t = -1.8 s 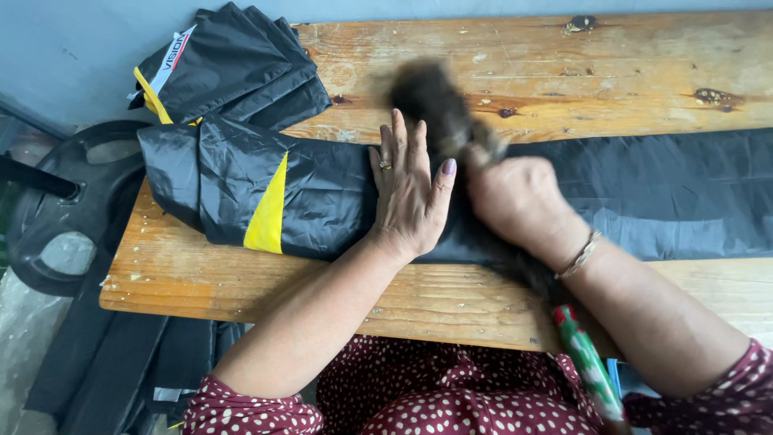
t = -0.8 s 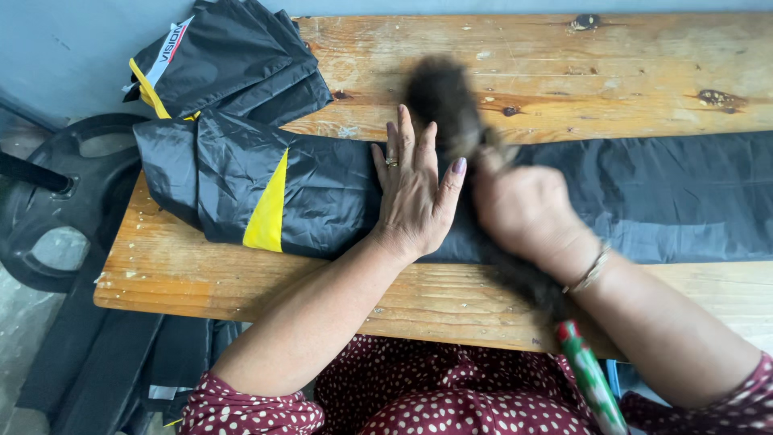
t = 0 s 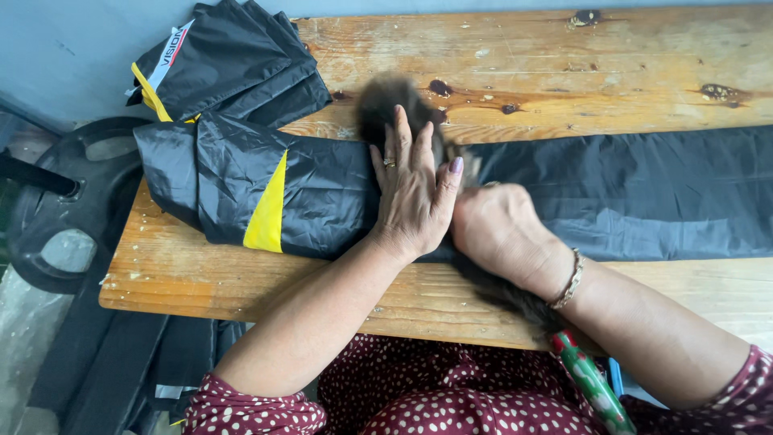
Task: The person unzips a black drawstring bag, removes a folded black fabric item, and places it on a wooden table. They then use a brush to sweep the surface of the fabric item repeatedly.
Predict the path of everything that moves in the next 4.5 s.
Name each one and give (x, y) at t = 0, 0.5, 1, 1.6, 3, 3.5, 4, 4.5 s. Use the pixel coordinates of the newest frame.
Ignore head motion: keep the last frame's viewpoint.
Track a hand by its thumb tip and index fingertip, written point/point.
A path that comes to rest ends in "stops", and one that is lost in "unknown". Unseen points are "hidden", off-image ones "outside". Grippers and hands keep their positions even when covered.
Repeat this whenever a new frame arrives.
feather duster with green handle: (495, 266) (492, 284) (489, 283) (537, 247) (596, 252) (537, 273) (607, 256) (592, 260)
left hand: (458, 163)/(430, 126) (451, 159)/(419, 119) (432, 144)/(401, 113) (457, 163)/(425, 132) (459, 186)/(436, 142) stops
right hand: (456, 209)/(466, 203) (448, 218)/(453, 205) (438, 230)/(445, 215) (499, 180)/(510, 167) (593, 170)/(596, 171) (503, 205)/(508, 171) (597, 176)/(606, 178) (572, 186)/(583, 172)

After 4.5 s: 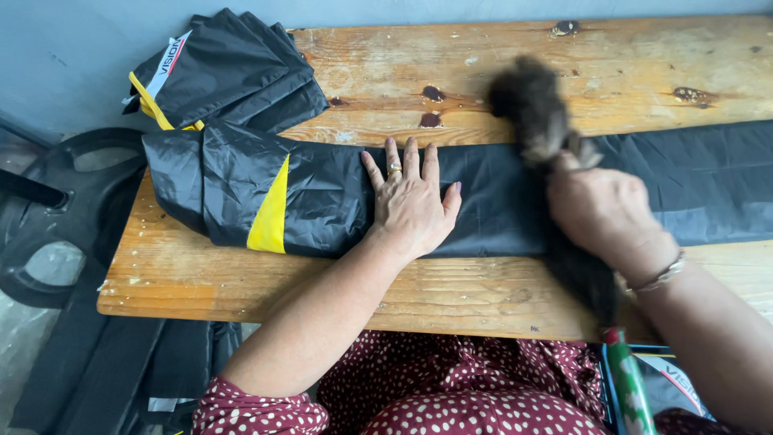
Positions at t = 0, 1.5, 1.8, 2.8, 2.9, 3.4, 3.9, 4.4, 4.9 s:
feather duster with green handle: (582, 254) (570, 225) (563, 178) (538, 110) stops
long black fabric garment with yellow patch: (466, 201) (466, 201) (466, 201) (466, 201) (466, 201) (467, 201) (477, 209) (475, 225) (473, 229)
left hand: (456, 188)/(429, 148) (449, 183)/(415, 130) (452, 185)/(421, 150) (467, 187)/(440, 146) (470, 189)/(442, 150) (472, 194)/(444, 145) (480, 225)/(469, 152) (465, 285)/(473, 291) (461, 279)/(480, 291)
right hand: (561, 183)/(571, 171) (537, 183)/(495, 143) (519, 168)/(483, 131) (480, 164)/(484, 135) (485, 166)/(496, 137) (489, 177)/(508, 143) (518, 217)/(567, 190) (559, 226)/(545, 177) (529, 204)/(535, 169)

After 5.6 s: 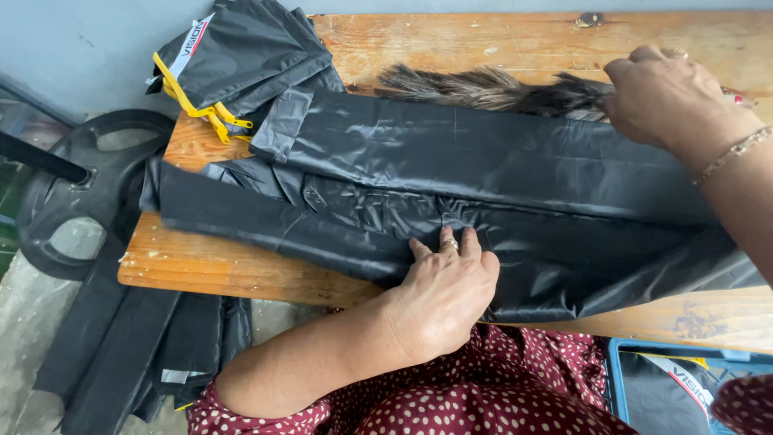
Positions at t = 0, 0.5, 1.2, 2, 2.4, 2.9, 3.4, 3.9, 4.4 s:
feather duster with green handle: (568, 97) (617, 56) (598, 178) (651, 162) (519, 206) (702, 198) (535, 218) (583, 205) (623, 194)
long black fabric garment with yellow patch: (477, 205) (465, 193) (492, 211) stops
left hand: (457, 317)/(476, 266) (469, 259)/(482, 248) (489, 240)/(473, 224) (464, 153)/(437, 116) (469, 130)/(454, 97) (469, 144)/(451, 111) (465, 137)/(445, 109) (468, 133)/(442, 99) (462, 126)/(421, 82)
right hand: (601, 103)/(612, 87) (631, 65)/(637, 59) (588, 182)/(603, 172) (632, 143)/(656, 109) (518, 203)/(516, 156) (691, 198)/(706, 170) (537, 216)/(531, 173) (582, 198)/(580, 163) (615, 194)/(621, 164)

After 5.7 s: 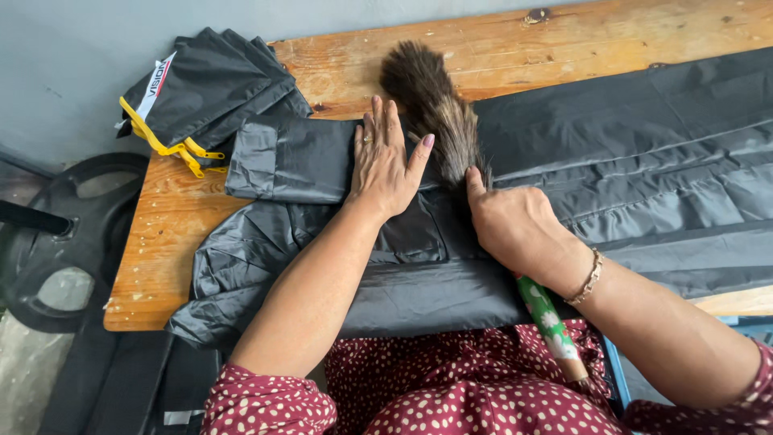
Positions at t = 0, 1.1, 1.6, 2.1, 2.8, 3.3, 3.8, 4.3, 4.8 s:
feather duster with green handle: (493, 211) (588, 186) (514, 226) (627, 169) (602, 175) (528, 187) (499, 194) (571, 155) (569, 150)
right hand: (488, 206)/(480, 172) (579, 185)/(579, 148) (511, 218)/(498, 174) (620, 172)/(624, 153) (600, 175)/(600, 141) (526, 181)/(517, 151) (497, 185)/(484, 151) (564, 148)/(567, 118) (559, 144)/(568, 131)

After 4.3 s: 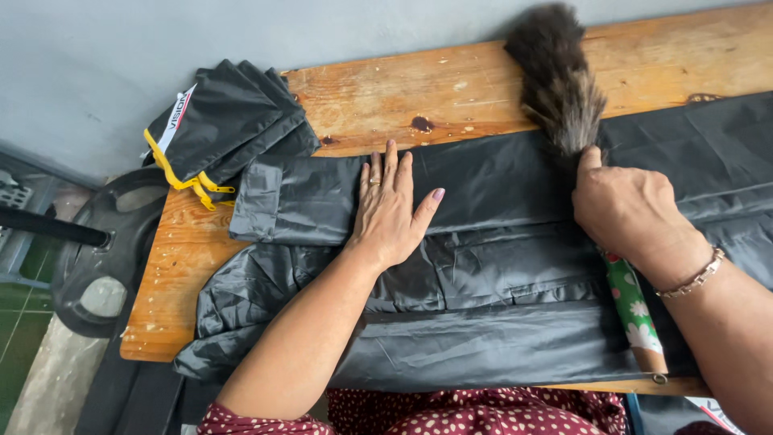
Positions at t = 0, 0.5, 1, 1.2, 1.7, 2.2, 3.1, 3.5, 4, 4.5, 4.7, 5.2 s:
feather duster with green handle: (598, 193) (595, 189) (593, 188) (593, 188) (586, 187) (587, 188) (586, 189) (586, 187) (586, 184) (584, 181) (582, 181) (554, 246)
left hand: (437, 190)/(408, 151) (435, 187)/(404, 151) (432, 185)/(407, 150) (429, 185)/(405, 152) (428, 188)/(404, 153) (428, 189)/(404, 154) (427, 195)/(405, 156) (418, 222)/(403, 181) (437, 204)/(420, 193) (437, 160)/(410, 158) (434, 152)/(407, 154) (419, 179)/(403, 151)
right hand: (590, 187)/(595, 151) (583, 183)/(595, 168) (578, 183)/(597, 147) (583, 186)/(591, 150) (586, 187)/(589, 154) (582, 188)/(588, 149) (578, 188)/(588, 155) (576, 189)/(587, 161) (575, 189)/(587, 160) (569, 183)/(584, 148) (574, 177)/(582, 142) (541, 246)/(542, 193)

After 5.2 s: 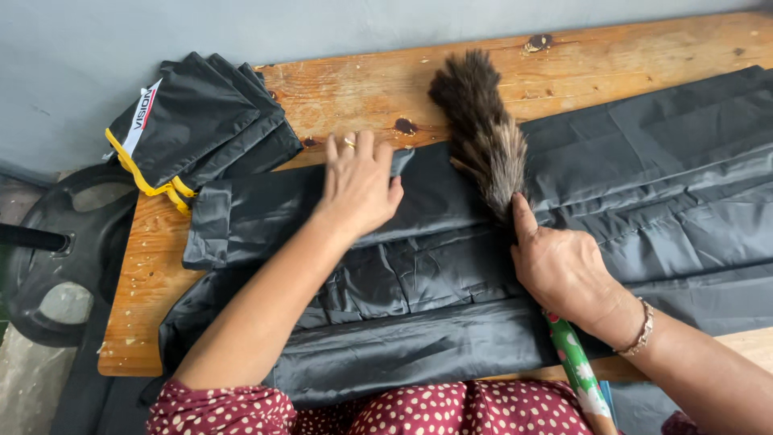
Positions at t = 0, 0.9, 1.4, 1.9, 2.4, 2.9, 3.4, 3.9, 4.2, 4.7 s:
feather duster with green handle: (531, 248) (518, 279) (641, 212) (555, 245) (521, 250) (491, 231) (520, 227) (516, 256) (514, 285) (549, 267)
left hand: (403, 185)/(386, 156) (462, 224)/(450, 184) (445, 201)/(420, 154) (433, 197)/(409, 148) (352, 140)/(376, 138) (329, 131)/(352, 120) (352, 132)/(393, 140) (400, 154)/(409, 147) (406, 156)/(414, 147) (403, 159)/(409, 148)
right hand: (520, 248)/(520, 197) (529, 275)/(513, 221) (621, 229)/(634, 185) (554, 253)/(540, 204) (528, 262)/(512, 232) (473, 229)/(459, 192) (505, 244)/(498, 222) (485, 266)/(512, 260) (491, 302)/(525, 294) (528, 282)/(551, 273)

